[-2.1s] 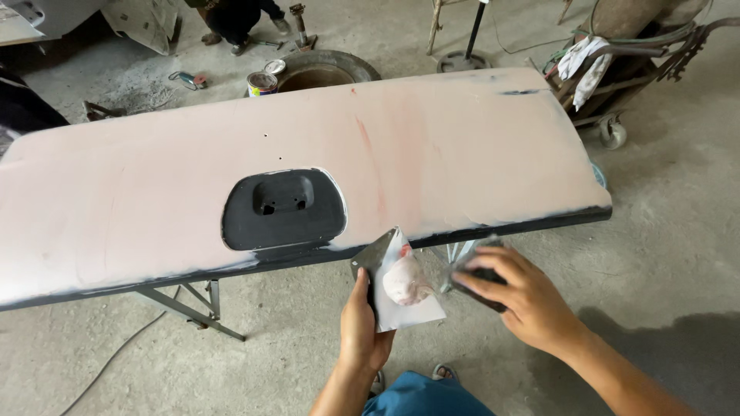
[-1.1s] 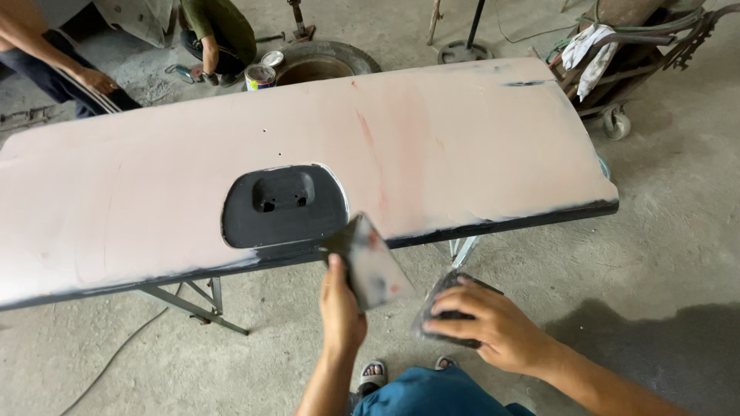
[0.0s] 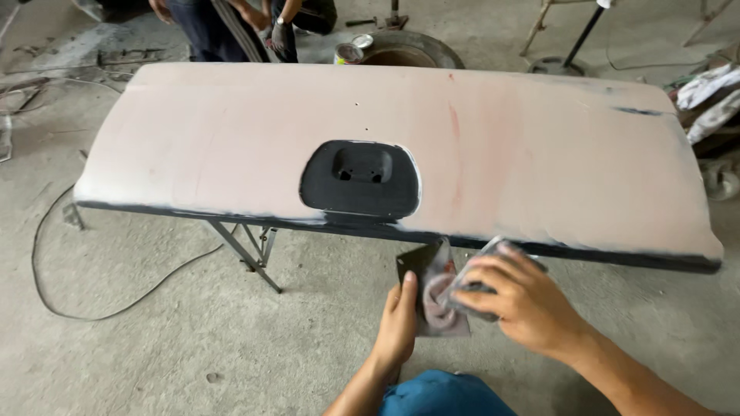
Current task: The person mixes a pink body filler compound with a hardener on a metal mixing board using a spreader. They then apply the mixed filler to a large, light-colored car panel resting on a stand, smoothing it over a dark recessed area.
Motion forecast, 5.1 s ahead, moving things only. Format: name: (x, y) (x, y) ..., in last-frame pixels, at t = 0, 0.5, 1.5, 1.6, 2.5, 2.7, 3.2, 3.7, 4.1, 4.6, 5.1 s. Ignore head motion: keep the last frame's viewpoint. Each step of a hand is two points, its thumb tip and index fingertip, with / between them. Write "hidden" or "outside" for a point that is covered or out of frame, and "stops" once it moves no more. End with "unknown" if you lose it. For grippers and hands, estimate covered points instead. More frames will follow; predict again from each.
metal mixing plate: (431, 288) (407, 279) (400, 284) (401, 285) (405, 279) (404, 277) (405, 279) (398, 274) (390, 277) (399, 278) (413, 289)
dark filler spreader: (494, 278) (472, 320) (465, 275) (457, 263) (457, 295) (452, 286) (462, 261) (432, 300) (462, 299) (482, 258) (469, 248)
left hand: (410, 273)/(433, 282) (379, 266)/(403, 267) (370, 277)/(395, 270) (372, 278)/(396, 270) (373, 274)/(399, 263) (373, 274)/(404, 267) (373, 269)/(398, 264) (382, 268)/(403, 273) (358, 273)/(382, 262) (366, 272)/(394, 264) (387, 272)/(416, 272)
right hand: (487, 293)/(451, 296) (489, 346)/(446, 342) (460, 296)/(423, 301) (466, 285)/(423, 280) (472, 315)/(461, 296) (452, 303)/(428, 278) (469, 285)/(425, 277) (441, 322)/(407, 319) (481, 316)/(463, 294) (495, 277)/(451, 268) (464, 257)/(426, 265)

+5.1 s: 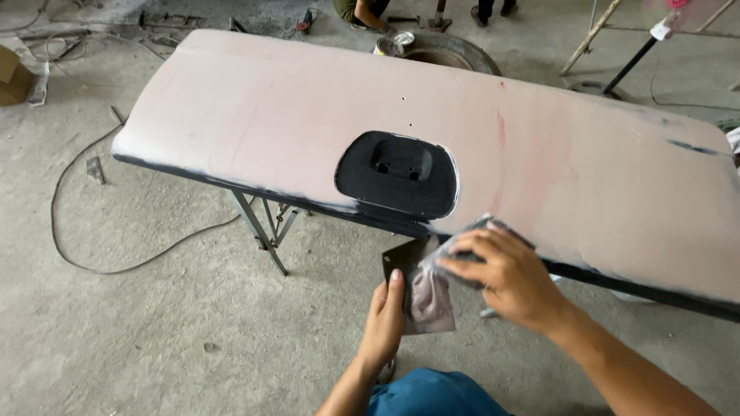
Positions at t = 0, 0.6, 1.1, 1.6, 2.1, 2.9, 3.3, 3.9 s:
metal mixing plate: (417, 287) (374, 252) (410, 277) (416, 267) (404, 267) (408, 260) (418, 275) (381, 244)
dark filler spreader: (480, 252) (470, 296) (494, 278) (478, 263) (453, 307) (485, 255) (481, 259) (468, 290)
left hand: (394, 268)/(422, 271) (344, 252)/(366, 242) (375, 264)/(405, 259) (389, 258)/(415, 257) (383, 250)/(399, 262) (375, 254)/(405, 247) (394, 258)/(419, 264) (357, 240)/(377, 237)
right hand: (474, 260)/(435, 265) (473, 309)/(456, 292) (498, 290)/(456, 285) (472, 280)/(437, 274) (448, 330)/(424, 330) (482, 276)/(460, 260) (471, 272)/(436, 277) (476, 304)/(457, 292)

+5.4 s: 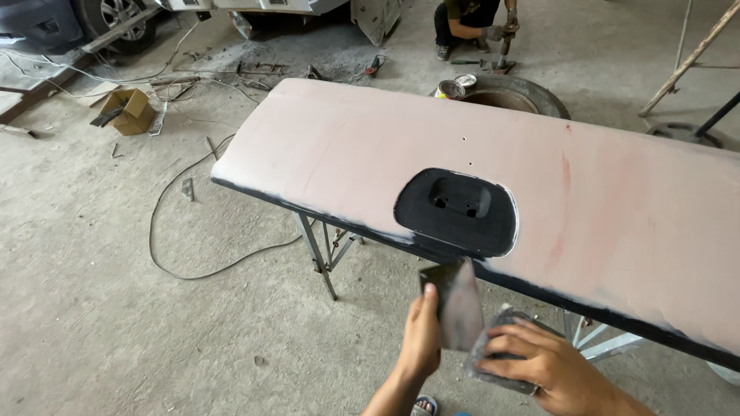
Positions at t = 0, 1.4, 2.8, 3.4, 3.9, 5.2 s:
metal mixing plate: (452, 304) (463, 305) (452, 300) (451, 294) (438, 302) (416, 278)
dark filler spreader: (511, 349) (499, 281) (523, 288) (493, 333) (483, 323) (510, 332)
left hand: (425, 284)/(448, 290) (442, 291)/(464, 297) (425, 289)/(452, 286) (428, 276)/(449, 282) (417, 294)/(443, 290) (393, 275)/(415, 275)
right hand: (502, 378)/(476, 368) (515, 302)/(469, 288) (519, 320)/(473, 307) (487, 354)/(459, 347) (485, 340)/(465, 315) (520, 350)/(493, 330)

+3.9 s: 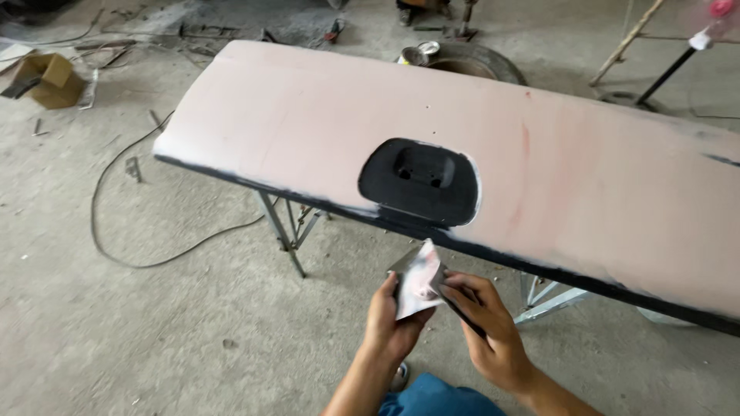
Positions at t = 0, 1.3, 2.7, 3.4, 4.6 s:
metal mixing plate: (415, 281) (392, 258) (419, 292) (418, 281) (434, 287)
dark filler spreader: (459, 302) (485, 309) (449, 245) (493, 303) (470, 286)
left hand: (394, 274)/(420, 269) (369, 256)/(391, 255) (392, 276)/(414, 279) (387, 270)/(410, 265) (421, 270)/(439, 285)
right hand: (461, 318)/(441, 295) (495, 325)/(468, 309) (469, 260)/(426, 252) (502, 322)/(488, 296) (470, 299)/(439, 301)

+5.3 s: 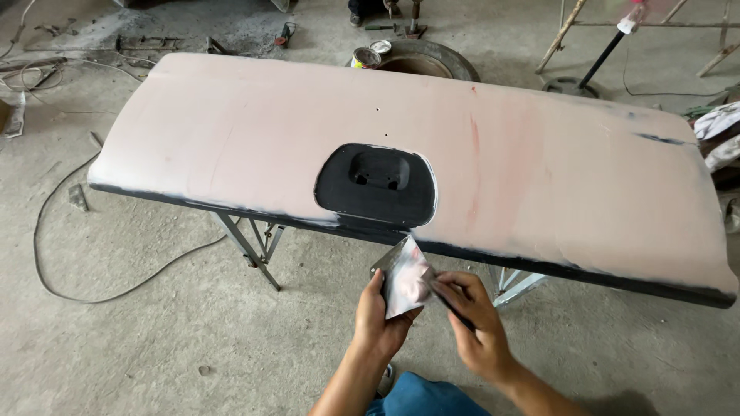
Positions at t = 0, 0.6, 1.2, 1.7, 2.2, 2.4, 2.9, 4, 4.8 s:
metal mixing plate: (404, 277) (406, 275) (399, 273) (407, 273) (404, 265) (408, 270) (404, 270) (419, 270) (407, 277)
dark filler spreader: (449, 297) (472, 267) (458, 308) (452, 291) (475, 284) (474, 276) (461, 313) (488, 272) (481, 305)
left hand: (379, 272)/(408, 263) (373, 268)/(400, 263) (373, 258)/(390, 262) (379, 265)/(407, 256) (377, 263)/(404, 258) (387, 267)/(412, 262) (382, 257)/(401, 260) (394, 266)/(420, 264) (378, 265)/(402, 259)
right hand: (452, 309)/(437, 287) (471, 290)/(430, 287) (455, 333)/(428, 331) (455, 306)/(437, 280) (472, 301)/(437, 296) (471, 290)/(437, 290) (473, 334)/(431, 334) (483, 297)/(447, 292) (488, 323)/(474, 296)

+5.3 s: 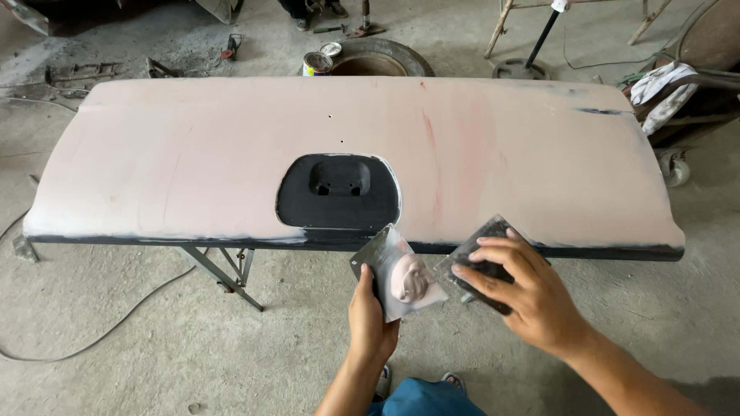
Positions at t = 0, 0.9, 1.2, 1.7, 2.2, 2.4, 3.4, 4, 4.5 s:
metal mixing plate: (397, 274) (393, 268) (410, 279) (407, 273) (438, 285) (440, 279) (453, 280) (468, 283) (490, 293)
dark filler spreader: (487, 263) (461, 306) (465, 295) (490, 270) (496, 276) (490, 323) (544, 308) (509, 330) (536, 332)
left hand: (363, 268)/(392, 261) (366, 257)/(384, 257) (378, 272)/(403, 263) (375, 265)/(403, 259) (421, 271)/(431, 290) (421, 255)/(438, 267) (434, 263)/(458, 266) (452, 261)/(469, 276) (464, 273)/(497, 281)
right hand: (478, 287)/(451, 273) (456, 331)/(431, 332) (467, 314)/(456, 292) (486, 298)/(451, 289) (483, 299)/(448, 297) (484, 344)/(453, 337) (520, 325)/(488, 308) (493, 349)/(470, 341) (533, 331)/(523, 305)

